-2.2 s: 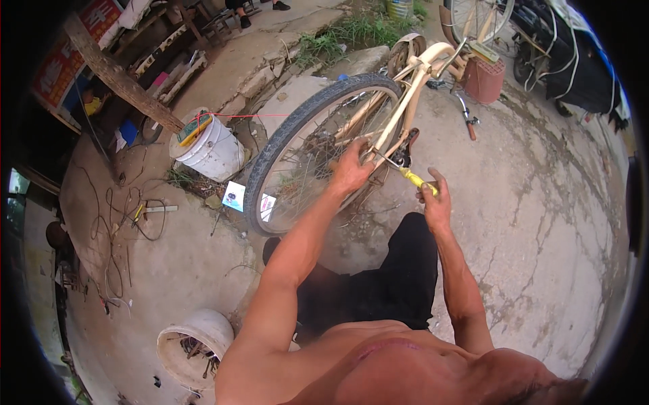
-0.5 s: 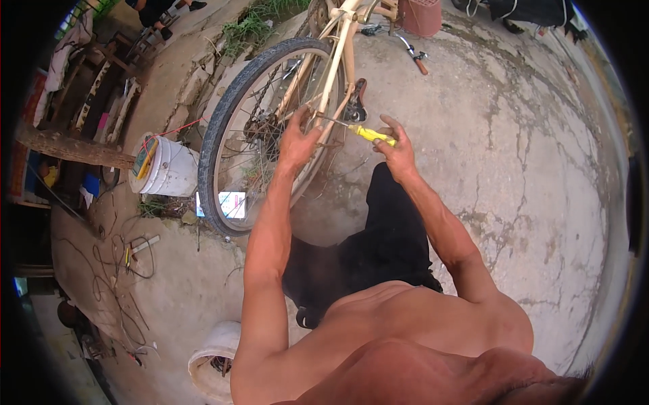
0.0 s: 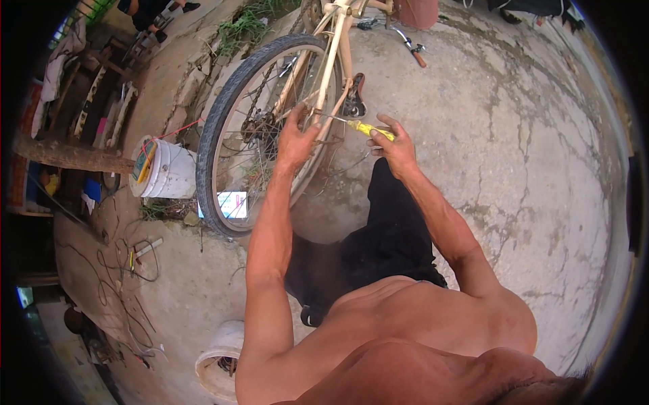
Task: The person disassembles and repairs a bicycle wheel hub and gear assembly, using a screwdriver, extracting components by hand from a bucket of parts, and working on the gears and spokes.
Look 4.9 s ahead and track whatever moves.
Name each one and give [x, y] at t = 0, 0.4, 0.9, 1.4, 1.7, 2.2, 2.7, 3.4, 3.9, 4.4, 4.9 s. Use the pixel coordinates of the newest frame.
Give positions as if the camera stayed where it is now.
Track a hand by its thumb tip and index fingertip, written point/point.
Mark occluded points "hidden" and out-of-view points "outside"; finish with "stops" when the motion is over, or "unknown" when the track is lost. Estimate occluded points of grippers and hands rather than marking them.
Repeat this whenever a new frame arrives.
left hand: [318, 126]/[302, 104] [318, 125]/[302, 103] [316, 126]/[299, 104] [319, 125]/[303, 102] [317, 126]/[301, 103] [318, 127]/[303, 103] [319, 126]/[303, 103] [321, 127]/[301, 102] [321, 125]/[301, 103] [328, 118]/[309, 101] [331, 115]/[314, 100]
right hand: [378, 131]/[379, 118] [385, 124]/[379, 118] [383, 123]/[380, 120] [385, 128]/[383, 118] [382, 133]/[379, 123] [388, 123]/[383, 115] [384, 126]/[381, 120] [384, 125]/[375, 134] [380, 136]/[380, 129] stops

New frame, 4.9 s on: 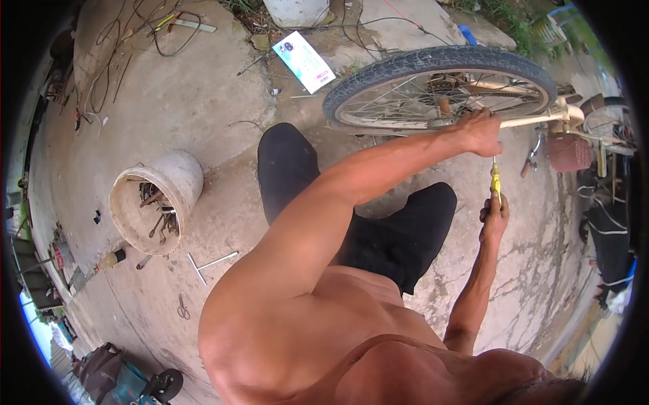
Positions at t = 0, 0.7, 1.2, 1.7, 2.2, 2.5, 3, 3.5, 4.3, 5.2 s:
yellow-handled screwdriver: [495, 179] [503, 181] [514, 189] [514, 194] [512, 193] [517, 190] [510, 182] [499, 182] hidden [502, 175]
silver T-handle socket wrench: [212, 263] [212, 263] [212, 263] [212, 263] [226, 233] [228, 226] [241, 193] stops
left hand: [494, 145]/[494, 119] [296, 193]/[299, 185] [231, 263]/[234, 265] [251, 237]/[252, 239] [228, 259]/[223, 264] [236, 253]/[231, 260] [246, 236]/[247, 237] [249, 265]/[249, 264] [150, 221]/[149, 221] [135, 182]/[133, 179]
right hand: [495, 192]/[490, 190] [505, 194]/[496, 187] [517, 195]/[505, 191] [519, 197]/[506, 193] [518, 195]/[506, 193] [520, 194]/[507, 193] [514, 193]/[505, 188] [499, 185]/[488, 180] [492, 146]/[488, 151] [509, 186]/[497, 189]

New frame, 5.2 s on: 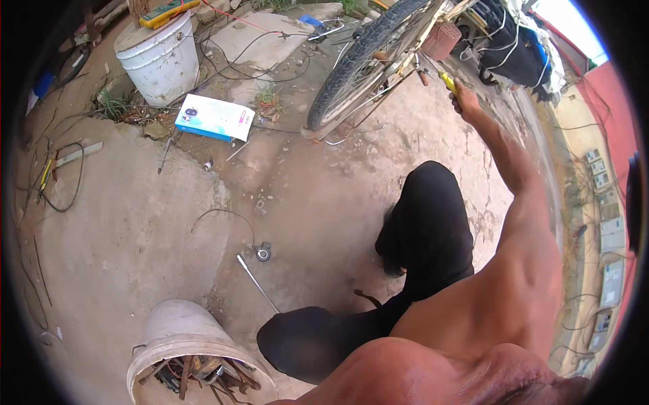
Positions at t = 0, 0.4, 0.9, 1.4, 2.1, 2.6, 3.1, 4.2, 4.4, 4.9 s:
yellow-handled screwdriver: [445, 79] [442, 87] [440, 92] [444, 91] [450, 90] [458, 95] [462, 92] [473, 93] [453, 88] [443, 85]
silver T-handle socket wrench: hidden hidden outside [198, 166] outside outside outside [392, 9] [392, 11] [391, 30]
left hand: [139, 376]/[135, 374] outside/[167, 404] outside [186, 182]/[179, 190] [264, 3]/[257, 7] [347, 4]/[336, 4] [358, 19]/[349, 18] [357, 23]/[346, 21] [355, 22]/[345, 20] [353, 6]/[347, 10]
right hand: [456, 81]/[449, 91] [452, 88]/[445, 97] [448, 94]/[443, 99] [453, 93]/[448, 99] [460, 92]/[454, 100] [468, 96]/[463, 102] [468, 90]/[465, 94] [459, 91]/[460, 87] [459, 90]/[458, 88] [452, 97]/[449, 89]

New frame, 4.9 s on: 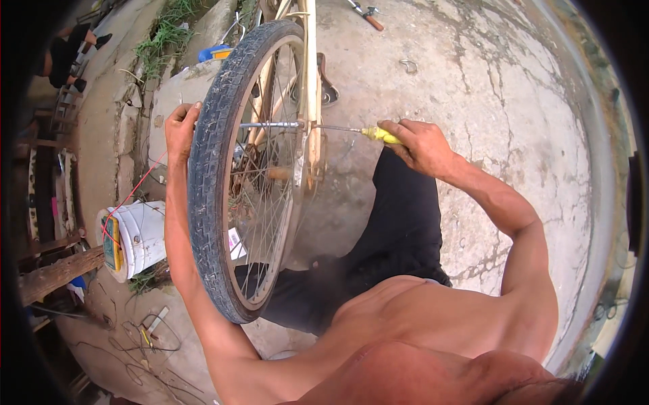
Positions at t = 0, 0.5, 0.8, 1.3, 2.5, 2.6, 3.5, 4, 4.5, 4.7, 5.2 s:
yellow-handled screwdriver: [373, 133] [373, 137] [384, 130] [379, 136] [380, 135] [380, 135] [385, 134] [387, 150] [334, 118] [322, 123] [331, 126]
silver T-handle socket wrench: [253, 126] [247, 127] [247, 127] hidden [248, 130] [245, 130] [242, 131] [246, 133] [251, 129] [240, 139] [252, 134]
right hand: [393, 148]/[384, 132] [400, 149]/[386, 137] [413, 123]/[395, 131] [408, 140]/[397, 129] [406, 139]/[399, 125] [404, 138]/[398, 121] [403, 144]/[401, 115] [367, 121]/[364, 118] [318, 126]/[322, 122] stops

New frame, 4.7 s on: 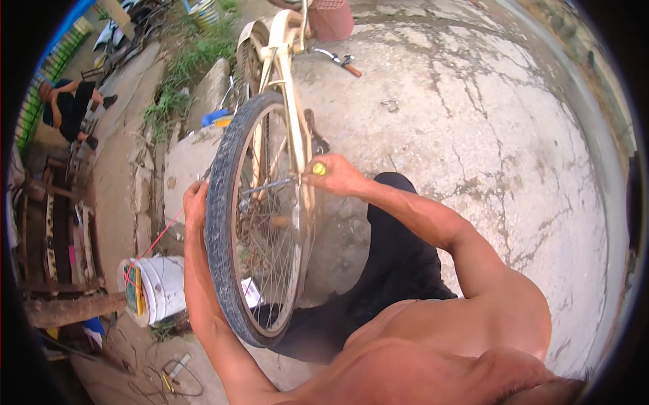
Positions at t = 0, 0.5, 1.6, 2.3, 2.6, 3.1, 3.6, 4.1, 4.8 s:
yellow-handled screwdriver: [319, 170] [328, 171] [331, 171] [353, 187] [358, 195] [362, 190] [348, 186] [355, 183] [379, 175]
silver T-handle socket wrench: [253, 189] [262, 185] [264, 184] [263, 185] [217, 216] [155, 265] [193, 400] [352, 266] [358, 233]
small metal bolt: hidden hidden [312, 173] [327, 169] [332, 170] hidden hidden hidden hidden
left hand: [214, 175]/[219, 179] [216, 173]/[221, 178] [212, 173]/[216, 179] [206, 184]/[212, 190] [197, 205]/[203, 209] [159, 296]/[168, 293] outside/[223, 399] [343, 306]/[343, 307] [349, 257]/[350, 261]
right hand: [314, 175]/[317, 172] [317, 175]/[317, 169] [318, 177]/[318, 170] [331, 170]/[332, 171] [337, 168]/[335, 171] [362, 157]/[360, 162] [348, 153]/[345, 157] [356, 150]/[352, 155] [384, 143]/[380, 145]

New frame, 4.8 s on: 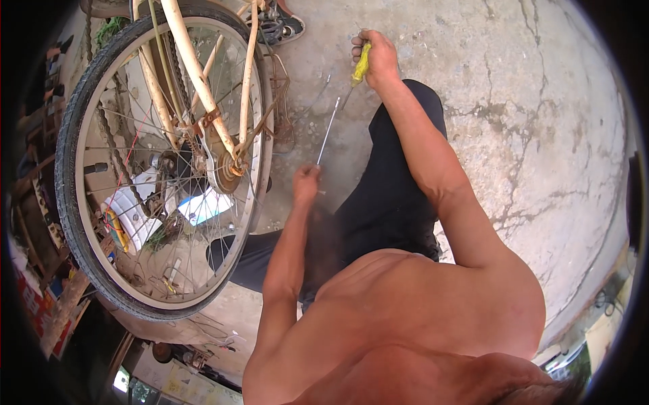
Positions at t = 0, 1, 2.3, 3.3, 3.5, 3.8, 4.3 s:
yellow-handled screwdriver: [359, 71] [352, 75] [317, 86] stops
silver T-handle socket wrench: [326, 142] [315, 142] [332, 147] [306, 189] stops
left hand: [317, 167]/[318, 170] [312, 166]/[319, 172] [319, 178]/[313, 170] [209, 131]/[178, 115] [206, 116]/[185, 114] [202, 119]/[188, 118] [197, 125]/[189, 125]
right hand: [365, 33]/[358, 34] [350, 37]/[343, 40] [308, 72]/[300, 71] [223, 94]/[218, 104] [218, 95]/[214, 106] [215, 95]/[212, 105] [211, 102]/[212, 112]

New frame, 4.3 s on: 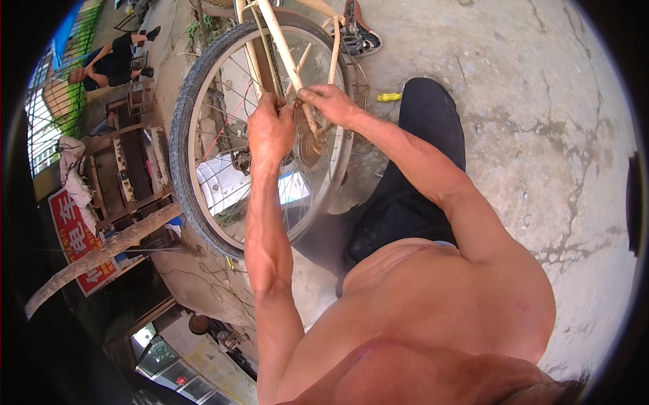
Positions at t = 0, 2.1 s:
left hand: [286, 108]/[279, 108] [335, 246]/[328, 226]
right hand: [297, 94]/[298, 103] [305, 95]/[315, 101]

